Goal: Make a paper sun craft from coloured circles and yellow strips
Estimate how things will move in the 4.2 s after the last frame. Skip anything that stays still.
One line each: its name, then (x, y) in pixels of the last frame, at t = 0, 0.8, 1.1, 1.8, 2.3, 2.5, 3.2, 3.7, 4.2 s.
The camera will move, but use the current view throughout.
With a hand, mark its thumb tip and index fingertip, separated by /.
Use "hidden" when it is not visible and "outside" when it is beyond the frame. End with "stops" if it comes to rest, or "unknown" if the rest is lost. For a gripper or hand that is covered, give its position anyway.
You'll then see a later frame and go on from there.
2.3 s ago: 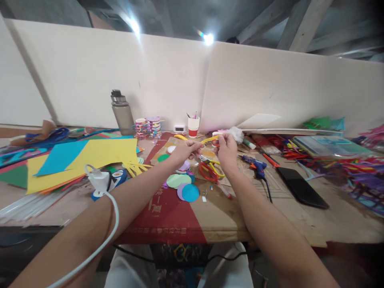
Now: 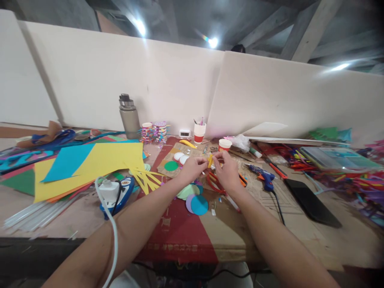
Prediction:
yellow paper strip: (211, 161) (211, 162) (210, 162) (212, 159) (211, 160) (210, 158) (210, 160) (206, 155) (197, 154)
left hand: (207, 166)/(210, 169) (208, 167)/(210, 169) (210, 167)/(211, 169) (217, 163)/(216, 167) (214, 163)/(212, 168) (213, 163)/(211, 167) (211, 160)/(208, 164) (208, 153)/(205, 154) (200, 150)/(196, 152)
right hand: (214, 157)/(213, 159) (214, 157)/(215, 159) (214, 158)/(216, 159) (214, 159)/(216, 161) (215, 156)/(217, 156) (217, 154)/(215, 152) (213, 156)/(214, 160) (208, 160)/(210, 165) (213, 165)/(216, 167)

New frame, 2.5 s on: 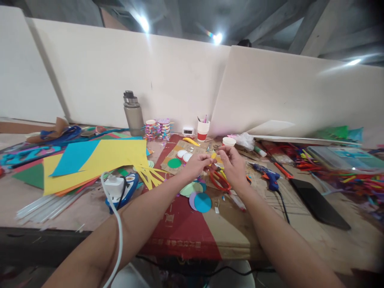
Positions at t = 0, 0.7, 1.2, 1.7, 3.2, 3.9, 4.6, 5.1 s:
yellow paper strip: (214, 155) (214, 158) (209, 152) (201, 151) (190, 144) (191, 144) (191, 148) (191, 150)
red and yellow handled scissors: (216, 176) (216, 176) (216, 176) (217, 171) (221, 164) (221, 165) (219, 167) (217, 167)
left hand: (217, 160)/(215, 165) (214, 157)/(211, 161) (212, 151)/(209, 152) (204, 147)/(199, 150) (193, 146)/(192, 143) (196, 150)/(192, 147) (196, 152)/(191, 150) (196, 153)/(192, 151)
right hand: (221, 152)/(219, 150) (217, 154)/(218, 158) (211, 157)/(213, 163) (217, 163)/(220, 165) (214, 170)/(222, 176) (214, 171)/(222, 177) (211, 171)/(221, 180) (210, 171)/(221, 181)

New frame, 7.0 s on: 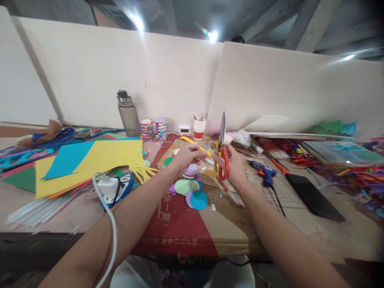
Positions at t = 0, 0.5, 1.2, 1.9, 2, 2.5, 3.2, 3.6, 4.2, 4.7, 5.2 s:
yellow paper strip: (206, 152) (206, 150) (209, 155) (197, 138) (197, 138) (196, 139) (195, 138) (195, 139) (204, 145) (210, 156) (210, 151)
red and yellow handled scissors: (223, 149) (224, 148) (216, 153) (213, 160) (213, 160) (212, 160) (212, 159) (212, 159) (221, 150) (217, 152) (227, 148)
left hand: (209, 153)/(204, 155) (211, 151)/(208, 153) (209, 158)/(208, 162) (200, 139)/(196, 143) (200, 139)/(196, 143) (198, 138)/(194, 143) (197, 138)/(194, 142) (196, 139)/(194, 143) (206, 146)/(203, 151) (211, 159)/(208, 162) (214, 153)/(209, 154)
right hand: (211, 154)/(217, 148) (211, 153)/(217, 147) (212, 160)/(212, 146) (204, 163)/(207, 163) (204, 164)/(206, 163) (203, 164)/(205, 163) (203, 164)/(210, 166) (201, 163)/(211, 167) (212, 154)/(215, 147) (211, 159)/(213, 147) (215, 150)/(222, 146)

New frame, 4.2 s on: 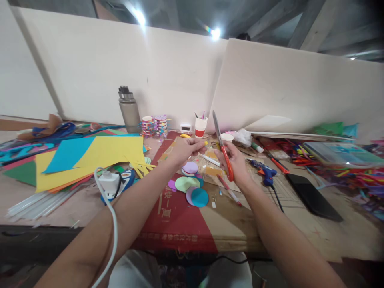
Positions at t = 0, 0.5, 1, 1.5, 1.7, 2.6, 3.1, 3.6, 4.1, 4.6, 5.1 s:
yellow paper strip: (205, 143) (211, 153) (211, 149) (200, 140) (191, 135) (186, 133) stops
red and yellow handled scissors: (223, 148) (218, 150) (228, 146) (222, 148) (216, 154) (214, 160) stops
left hand: (208, 144)/(204, 149) (211, 157)/(209, 160) (215, 151)/(210, 152) (205, 143)/(202, 145) (193, 136)/(191, 137) (188, 135)/(187, 136) stops
right hand: (213, 152)/(216, 145) (212, 157)/(214, 146) (217, 148)/(223, 144) (214, 149)/(217, 147) (209, 158)/(213, 160) (207, 165)/(215, 170) (207, 165)/(212, 170) (207, 166)/(212, 171) (207, 165)/(210, 170) (208, 164)/(216, 171) (208, 164)/(212, 171)

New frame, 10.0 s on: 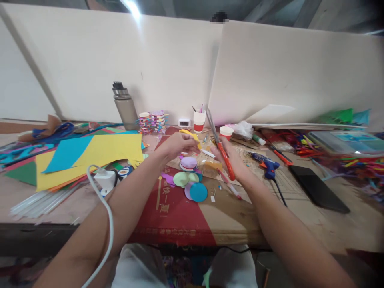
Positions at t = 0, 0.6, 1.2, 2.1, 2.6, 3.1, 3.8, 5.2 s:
yellow paper strip: (197, 142) (184, 129) (184, 128) (184, 129) (184, 128) (183, 128) (204, 153) (212, 148)
red and yellow handled scissors: (219, 144) (211, 156) (212, 155) (212, 156) (213, 157) (214, 153) (216, 147) (226, 142)
left hand: (200, 145)/(196, 147) (187, 130)/(188, 131) (187, 130)/(186, 131) (185, 130)/(185, 131) (186, 130)/(185, 131) (185, 129)/(183, 130) (202, 164)/(200, 166) (212, 152)/(209, 157)
right hand: (209, 149)/(212, 144) (202, 163)/(208, 166) stops

